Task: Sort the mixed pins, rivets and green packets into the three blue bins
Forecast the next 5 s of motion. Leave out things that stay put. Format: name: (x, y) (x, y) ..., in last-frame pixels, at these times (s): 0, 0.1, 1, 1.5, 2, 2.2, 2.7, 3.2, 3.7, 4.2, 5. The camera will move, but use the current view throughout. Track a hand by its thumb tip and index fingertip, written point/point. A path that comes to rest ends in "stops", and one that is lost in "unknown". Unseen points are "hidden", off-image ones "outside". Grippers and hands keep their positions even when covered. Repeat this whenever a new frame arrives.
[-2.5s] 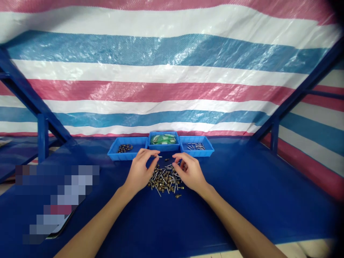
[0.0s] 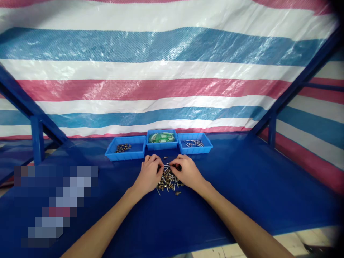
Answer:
silver pin: hidden hidden hidden hidden (170, 163) (170, 163) (168, 161) (167, 159) (187, 144) hidden hidden
left hand: (163, 166)/(164, 170) (163, 165)/(164, 168) (167, 163)/(165, 163) (165, 163)/(165, 161) (163, 166)/(166, 165) (164, 164)/(166, 167) (161, 160)/(163, 163) (160, 160)/(163, 161) (156, 163)/(162, 160) (153, 164)/(159, 164) (160, 162)/(163, 162)
right hand: (172, 166)/(170, 167) (172, 165)/(170, 166) (171, 162)/(171, 171) (170, 165)/(170, 168) (182, 150)/(182, 150) (175, 158)/(173, 160) (175, 159)/(173, 160) (173, 159)/(171, 166) (185, 147)/(182, 152) (167, 159)/(164, 159) (162, 161)/(163, 159)

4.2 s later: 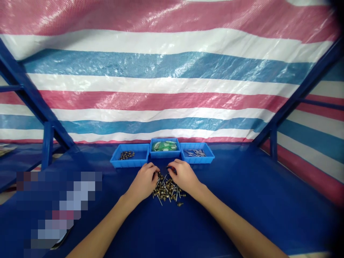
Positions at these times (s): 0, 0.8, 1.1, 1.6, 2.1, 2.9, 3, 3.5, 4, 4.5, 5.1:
brass rivet: hidden (166, 165) (165, 167) (155, 157) hidden hidden hidden hidden hidden hidden hidden
left hand: (156, 172)/(162, 173) (164, 171)/(166, 170) (164, 170)/(165, 169) (153, 161)/(154, 160) (152, 173)/(159, 171) (161, 167)/(163, 171) (162, 168)/(164, 172) (164, 169)/(166, 167) (163, 169)/(163, 168) (162, 169)/(161, 169) (147, 164)/(152, 163)
right hand: (170, 167)/(167, 168) (166, 169)/(167, 168) (166, 170)/(168, 164) (168, 167)/(168, 163) (170, 167)/(168, 168) (165, 172)/(163, 174) (163, 173)/(163, 176) (166, 168)/(163, 171) (166, 168)/(164, 168) (167, 168)/(163, 170) (163, 176)/(158, 176)

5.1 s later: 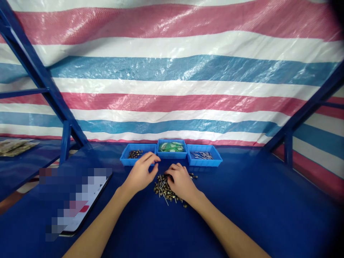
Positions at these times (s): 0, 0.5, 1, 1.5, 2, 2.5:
brass rivet: hidden (168, 171) (172, 163) (166, 143) hidden hidden
left hand: (155, 164)/(160, 162) (156, 178)/(161, 179) (158, 174)/(161, 176) (163, 173)/(166, 173) (164, 169)/(165, 170) (156, 161)/(158, 157)
right hand: (170, 176)/(164, 176) (171, 172)/(167, 172) (177, 166)/(179, 157) (168, 146)/(165, 144) (171, 176)/(168, 176) (172, 168)/(169, 168)

